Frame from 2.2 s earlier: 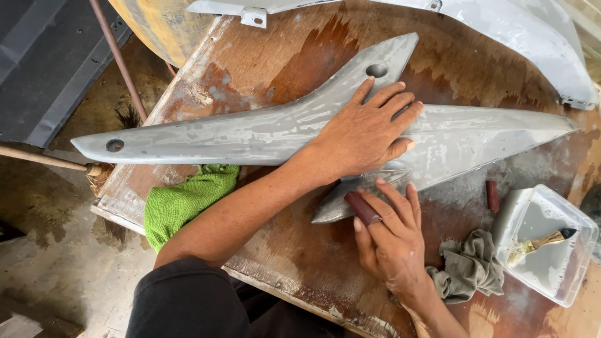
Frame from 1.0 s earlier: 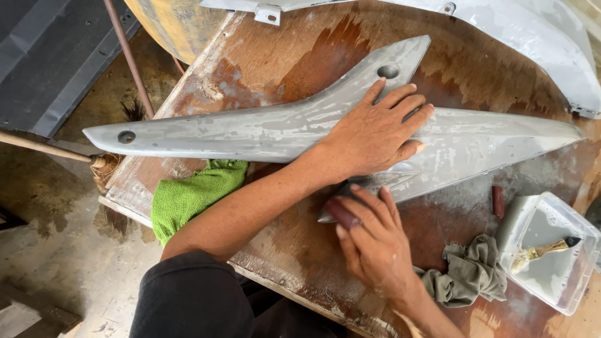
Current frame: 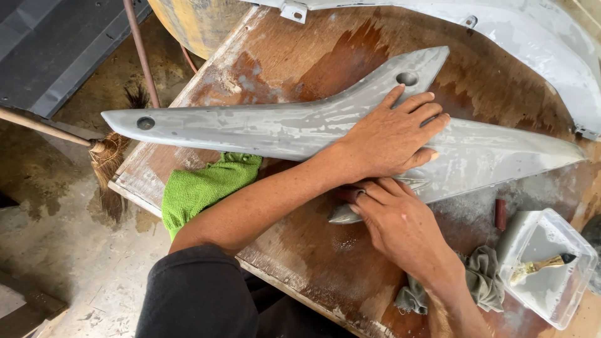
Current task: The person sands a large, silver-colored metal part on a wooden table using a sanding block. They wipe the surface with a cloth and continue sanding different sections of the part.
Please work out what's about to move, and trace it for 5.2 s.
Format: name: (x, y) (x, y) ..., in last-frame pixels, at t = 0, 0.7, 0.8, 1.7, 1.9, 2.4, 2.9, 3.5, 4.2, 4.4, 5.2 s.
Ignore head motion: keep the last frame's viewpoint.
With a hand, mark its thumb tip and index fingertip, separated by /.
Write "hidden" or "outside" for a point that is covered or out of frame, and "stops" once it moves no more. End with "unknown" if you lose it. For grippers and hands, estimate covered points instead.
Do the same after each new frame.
dark red sandpaper roll: (348, 194) (368, 189) (375, 192) (347, 228) (379, 209) (388, 204) (378, 212) (397, 204) (404, 192) (417, 193) (420, 192)
left hand: (430, 153)/(442, 117) (426, 145)/(441, 118) (429, 143)/(443, 116) (432, 140)/(445, 115) (431, 142)/(444, 115) (429, 142)/(441, 114) (428, 141)/(440, 115) (425, 142)/(438, 116) (425, 142)/(435, 120) (424, 140)/(433, 122) (432, 138)/(434, 123)
right hand: (358, 209)/(357, 205) (367, 203)/(371, 199) (370, 205)/(372, 198) (344, 239)/(338, 223) (373, 220)/(371, 209) (381, 213)/(382, 208) (373, 222)/(372, 211) (391, 213)/(389, 206) (402, 198)/(399, 188) (416, 200)/(413, 190) (419, 198)/(416, 202)

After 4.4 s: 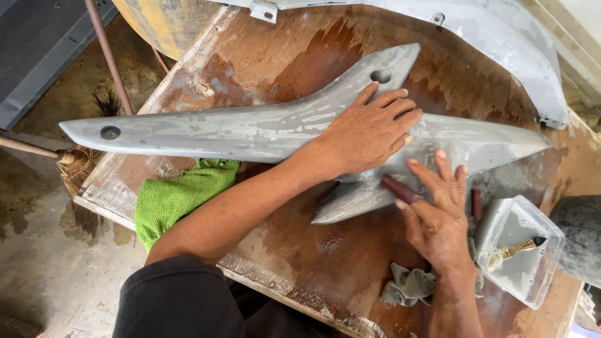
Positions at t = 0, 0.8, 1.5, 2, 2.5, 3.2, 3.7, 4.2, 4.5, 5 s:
dark red sandpaper roll: (399, 189) (401, 187) (383, 181) (387, 184) (406, 186) (393, 193) (395, 196) (386, 207) (387, 210) (355, 222)
right hand: (398, 195)/(394, 186) (401, 193)/(398, 197) (382, 194)/(392, 201) (386, 195)/(387, 193) (402, 199)/(401, 206) (382, 198)/(386, 192) (382, 200)/(384, 194) (372, 219)/(385, 194) (376, 221)/(385, 199) (350, 233)/(349, 225)

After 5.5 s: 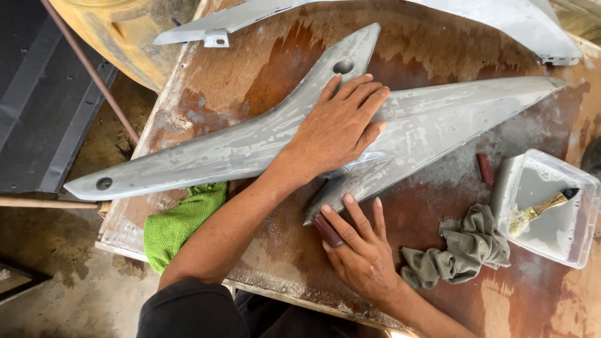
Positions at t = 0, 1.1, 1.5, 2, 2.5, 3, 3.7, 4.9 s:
dark red sandpaper roll: (328, 229) (399, 178) (400, 176) (394, 187) (521, 182) (539, 182) (560, 183) (378, 165)
left hand: (380, 124)/(384, 93) (386, 133)/(391, 93) (388, 130)/(392, 93) (388, 130)/(394, 92) (427, 164)/(445, 132) (503, 227)/(497, 212) (484, 190)/(492, 162) (363, 111)/(357, 88)
right hand: (328, 242)/(319, 221) (391, 193)/(393, 170) (393, 191)/(393, 170) (385, 202)/(386, 180) (505, 197)/(508, 186) (519, 206)/(521, 202) (555, 193)/(551, 194) (384, 177)/(374, 174)

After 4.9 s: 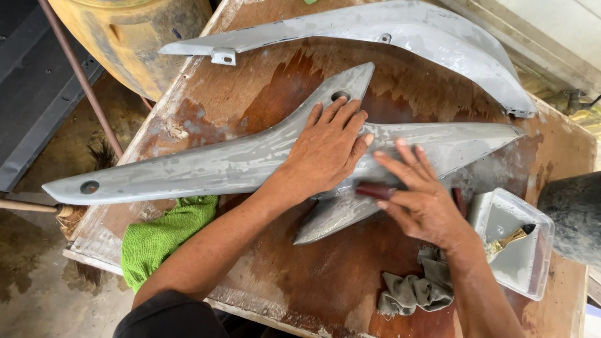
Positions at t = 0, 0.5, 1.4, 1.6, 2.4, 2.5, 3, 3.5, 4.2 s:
dark red sandpaper roll: (375, 191) (396, 192) (384, 189) (370, 189) (381, 205) (402, 193) (376, 213) (385, 210) (329, 244)
right hand: (379, 202)/(370, 198) (399, 204)/(396, 210) (381, 199)/(377, 185) (367, 201)/(363, 186) (375, 210)/(376, 195) (393, 203)/(398, 187) (368, 221)/(372, 205) (378, 217)/(381, 204) (323, 254)/(323, 237)

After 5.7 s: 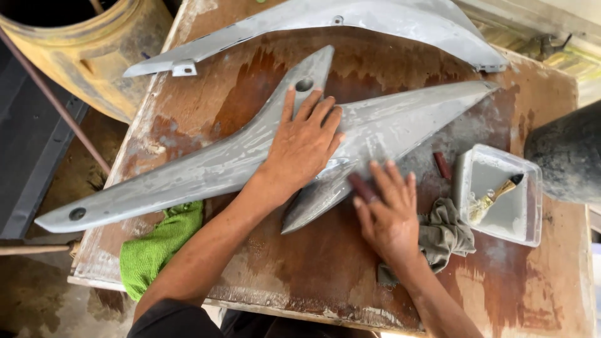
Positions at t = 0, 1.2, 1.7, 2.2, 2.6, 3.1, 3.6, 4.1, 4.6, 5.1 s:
dark red sandpaper roll: (362, 188) (439, 216) (409, 238) (354, 298) (441, 298) (419, 262) (385, 228) (385, 238) (388, 202) (407, 247)
grey-olive cloth: (441, 237) (415, 260) (374, 257) (318, 320) (397, 320) (338, 267) (324, 253) (321, 237) (331, 221) (324, 253)
left hand: (340, 135)/(338, 107) (401, 289)/(408, 248) (333, 269)/(344, 247) (277, 329)/(291, 318) (361, 312)/(370, 309) (281, 285)/(285, 267) (254, 241)/(250, 236) (278, 255)/(269, 231) (279, 211)/(278, 198) (267, 269)/(267, 266)
right hand: (354, 194)/(359, 192) (433, 227)/(427, 208) (406, 249)/(405, 237) (354, 304)/(351, 296) (439, 304)/(438, 289) (411, 269)/(410, 252) (382, 236)/(384, 234) (379, 247)/(377, 232) (387, 214)/(393, 212) (403, 257)/(400, 240)

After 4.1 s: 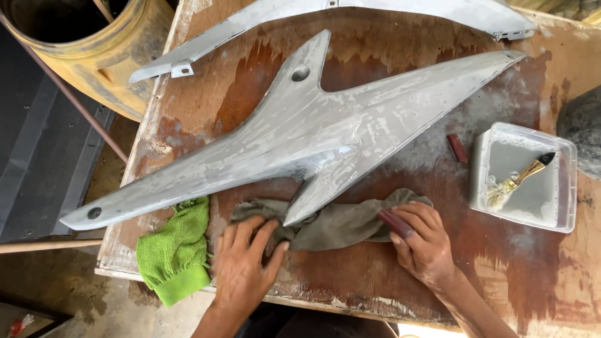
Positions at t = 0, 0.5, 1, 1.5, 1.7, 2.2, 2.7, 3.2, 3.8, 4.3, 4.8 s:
dark red sandpaper roll: (395, 223) (400, 187) (425, 233) (403, 232) (423, 243) (369, 167) (332, 181) (332, 179) (303, 212) (351, 169) (359, 162)
grey-olive cloth: (332, 225) (342, 209) (338, 241) (334, 244) (338, 259) (335, 267) stops
left hand: (285, 244)/(275, 220) (283, 202)/(281, 189) (275, 257)/(274, 254) (274, 268)/(270, 264) (276, 277)/(273, 273) (312, 151)/(324, 137) (335, 108)/(330, 88) (332, 110)/(330, 91) (331, 105)/(328, 90) (332, 108)/(330, 89) (334, 110)/(333, 91)
right hand: (388, 233)/(386, 218) (399, 200)/(407, 196) (421, 243)/(416, 226) (403, 240)/(403, 236) (419, 253)/(419, 240) (365, 181)/(366, 168) (329, 190)/(324, 176) (329, 188)/(328, 174) (304, 223)/(292, 208) (344, 179)/(349, 167) (353, 175)/(353, 156)

